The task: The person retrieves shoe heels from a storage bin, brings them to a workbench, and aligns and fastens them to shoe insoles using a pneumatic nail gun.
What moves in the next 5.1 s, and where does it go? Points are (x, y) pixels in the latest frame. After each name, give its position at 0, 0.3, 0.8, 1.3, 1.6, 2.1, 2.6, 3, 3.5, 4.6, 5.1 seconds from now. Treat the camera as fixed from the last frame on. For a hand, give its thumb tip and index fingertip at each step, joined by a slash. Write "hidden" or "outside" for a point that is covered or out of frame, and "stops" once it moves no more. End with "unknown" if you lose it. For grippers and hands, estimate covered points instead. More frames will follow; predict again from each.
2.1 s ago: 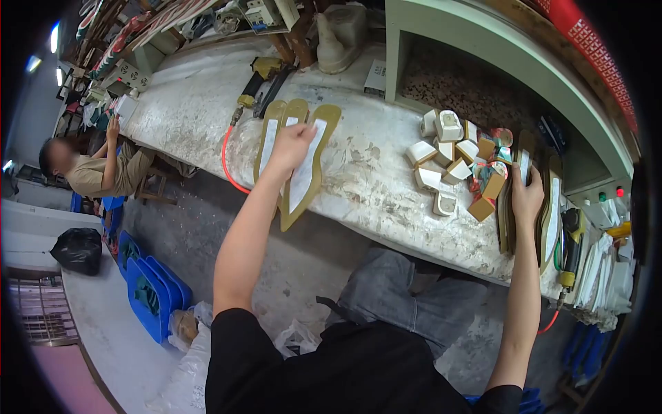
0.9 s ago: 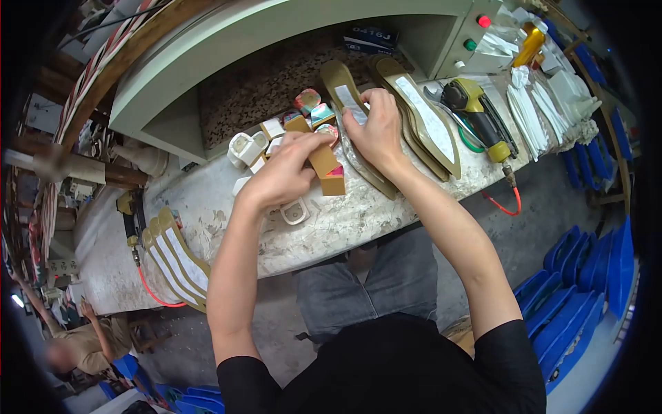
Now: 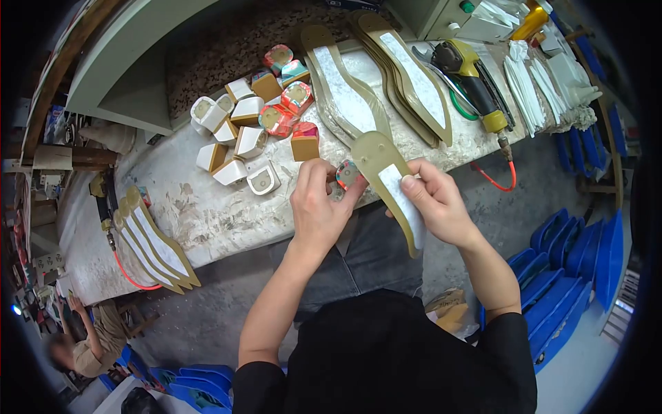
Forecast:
yellow pneumatic nail gun: (474, 83) (474, 83) (474, 83) (474, 83) (474, 83) (483, 81) (416, 187) (392, 191) (395, 193) (471, 73) (471, 73)
olive insole with white strip: (394, 190) (382, 207) (375, 204) (372, 198) (379, 199) (380, 198) (372, 197) (373, 202) (372, 200) (379, 196) (160, 223)
left hand: (351, 185)/(336, 167) (337, 192)/(331, 172) (338, 188)/(336, 172) (339, 176)/(338, 175) (342, 177)/(340, 178) (339, 175)/(338, 178) (334, 172)/(334, 176) (333, 170)/(333, 174) (334, 169)/(334, 175) (370, 215)/(368, 217) (138, 239)/(131, 222)
right hand: (405, 182)/(394, 176) (384, 196)/(377, 194) (376, 196)/(374, 193) (362, 175)/(362, 173) (476, 81)/(486, 74) (474, 84)/(481, 87) (425, 221)/(419, 197) (399, 227)/(403, 217) (406, 224)/(408, 215) (406, 73)/(410, 46) (307, 64)/(330, 43)

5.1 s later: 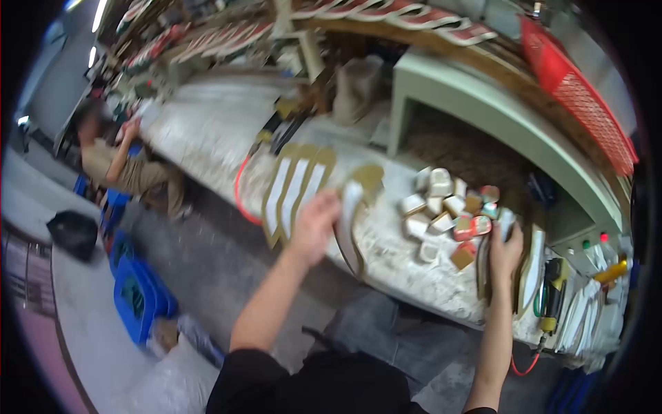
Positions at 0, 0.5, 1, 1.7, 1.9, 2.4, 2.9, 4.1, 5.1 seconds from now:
yellow pneumatic nail gun: (553, 293) (553, 293) (553, 293) (553, 293) (553, 293) (553, 293) (553, 293) (551, 298) (482, 322)
olive insole with white strip: (354, 215) (284, 188) (270, 197) stops
olive insole with white strip: (505, 233) (505, 233) (504, 249) (503, 255) (511, 262) (472, 328) (459, 323) stops
pink and red block heel: (462, 256) (462, 256) (462, 256) (468, 284) (455, 289) (455, 292) hidden hidden hidden
left hand: (333, 204)/(337, 189) (277, 164)/(279, 162) (327, 198)/(324, 182) (462, 293)/(472, 275) (447, 300)/(457, 284) (447, 303)/(456, 281) (446, 297)/(451, 287) (449, 292)/(449, 290) (454, 287)/(453, 287)
right hand: (496, 224)/(511, 222) (503, 228)/(519, 228) (499, 232)/(512, 232) (505, 238)/(518, 236) (508, 255)/(514, 249) (478, 326)/(474, 325) (464, 316)/(460, 322) (546, 294)/(550, 297) (471, 344)/(477, 336)

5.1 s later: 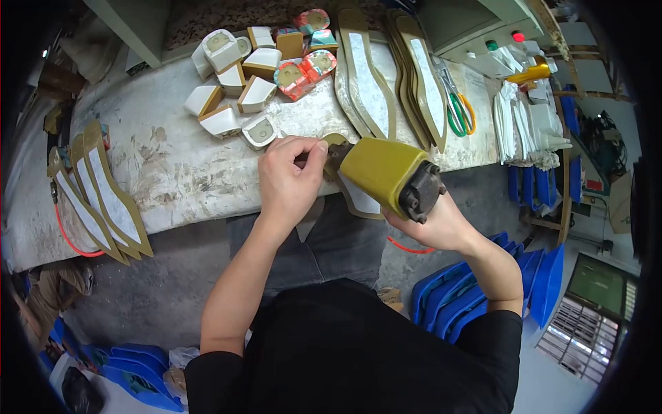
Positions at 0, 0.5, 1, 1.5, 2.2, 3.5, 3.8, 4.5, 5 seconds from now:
yellow pneumatic nail gun: (391, 178) (499, 130) (462, 101) stops
olive insole with white strip: (354, 186) (351, 187) (346, 183) (228, 159) (118, 194) stops
olive insole with white strip: (365, 77) (365, 77) (365, 77) (365, 77) (360, 72) (397, 155) (357, 188) (353, 182) (355, 178)
red patterned block heel: (293, 80) (293, 80) (293, 80) (293, 80) (293, 80) (331, 159) hidden hidden hidden
left hand: (320, 150)/(321, 150) (328, 154)/(322, 155) (325, 163)/(312, 153) (191, 181)/(195, 182) (94, 182)/(80, 178) (331, 175)/(325, 152) (315, 175)/(320, 155) (325, 168)/(323, 155) (324, 160)/(323, 159)
right hand: (392, 217)/(394, 202) (487, 137)/(487, 130) (452, 100)/(463, 82) (329, 57)/(357, 44) (339, 63)/(367, 48) (413, 152)/(402, 146) (366, 179)/(363, 183) (357, 167)/(354, 164) (403, 131)/(402, 120)

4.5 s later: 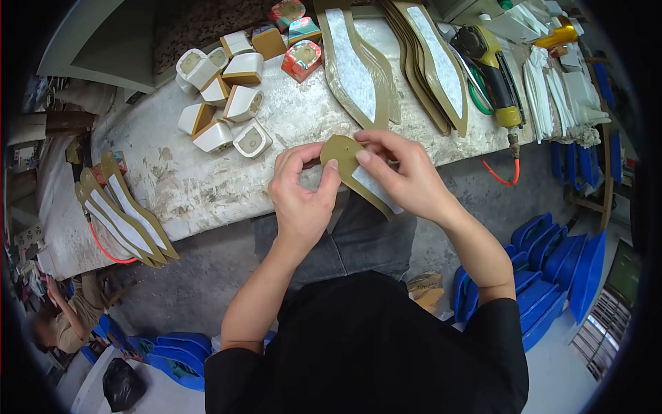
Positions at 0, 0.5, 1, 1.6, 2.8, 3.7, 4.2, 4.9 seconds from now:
yellow pneumatic nail gun: (491, 75) (491, 75) (495, 70) (429, 177) (403, 158) (536, 110) (495, 81) (495, 81)
olive insole with white strip: (364, 178) (366, 173) (369, 174) (364, 175) (361, 172) (376, 183) (373, 185) (388, 171)
red patterned block heel: hidden hidden hidden hidden hidden hidden (340, 157) (347, 86)
left hand: (328, 167)/(325, 151) (325, 157)/(325, 155) (323, 156)/(323, 155) (319, 156)/(320, 159) (318, 141)/(316, 149) (332, 157)/(329, 160) (327, 171)/(326, 167) (368, 174)/(365, 126)
right hand: (364, 162)/(363, 158) (415, 115)/(415, 100) (488, 70)/(491, 72) (430, 219)/(429, 189) (407, 203)/(401, 180) (520, 120)/(517, 103) (473, 109)/(483, 88) (399, 176)/(394, 168)

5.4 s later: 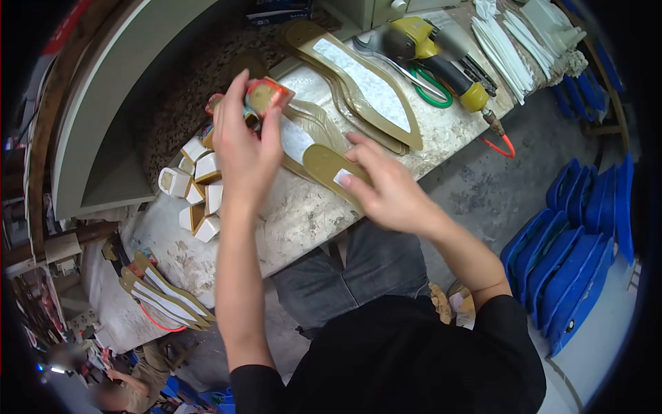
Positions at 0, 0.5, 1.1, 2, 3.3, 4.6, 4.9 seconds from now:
yellow pneumatic nail gun: (434, 60) (434, 60) (434, 60) (434, 60) (434, 60) (322, 236) (402, 174)
olive insole with white strip: (346, 181) (360, 207) (357, 202) (308, 238) (307, 245) stops
red patterned block heel: (267, 97) (283, 71) stops
white block heel: hidden hidden (248, 229) (268, 223) hidden hidden hidden
left hand: (275, 120)/(243, 87) (240, 190)/(230, 166) (266, 243)/(242, 219) (277, 247)/(260, 224) (263, 227)/(265, 228) stops
right hand: (346, 191)/(344, 178) (336, 201)/(335, 193) (358, 202)/(354, 186) (302, 233)/(300, 230) (382, 81)/(391, 57) (341, 276)/(334, 266) (400, 220)/(393, 191)

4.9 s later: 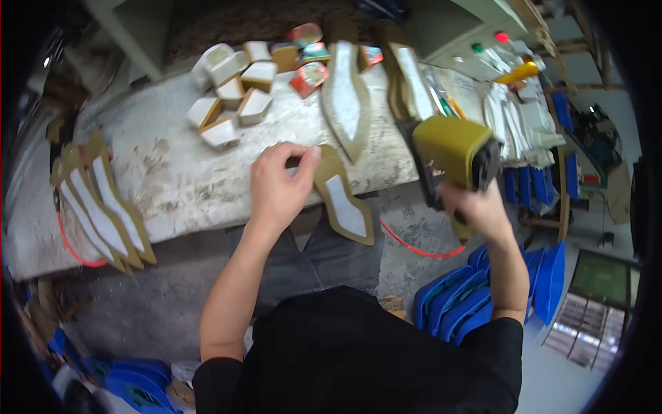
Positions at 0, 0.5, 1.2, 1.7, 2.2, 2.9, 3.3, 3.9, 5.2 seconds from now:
yellow pneumatic nail gun: (455, 160) (460, 103) (458, 109) (458, 109) (458, 109) (458, 109) (458, 109) (458, 109) (489, 114)
olive insole with white strip: (342, 197) (347, 199) (97, 188) (115, 198) stops
olive insole with white strip: (345, 93) (345, 93) (345, 93) (344, 83) (356, 123) (340, 204) (337, 204) (336, 198) (334, 197)
white block heel: (220, 132) (220, 132) (220, 132) (220, 132) (239, 146) hidden hidden hidden hidden
left hand: (313, 158)/(309, 163) (306, 183)/(302, 186) (80, 162)/(88, 158) (177, 160)/(162, 138) (242, 163)/(240, 130) (300, 189)/(294, 166) (299, 183)/(296, 165) (300, 174)/(297, 169) (298, 166)/(296, 171)
right hand: (444, 188)/(443, 169) (455, 116)/(464, 102) (316, 79)/(337, 50) (325, 101)/(357, 67) (353, 107)/(370, 78) (343, 192)/(349, 209) (336, 188)/(345, 206) (323, 168)/(319, 166) (477, 118)/(473, 118)

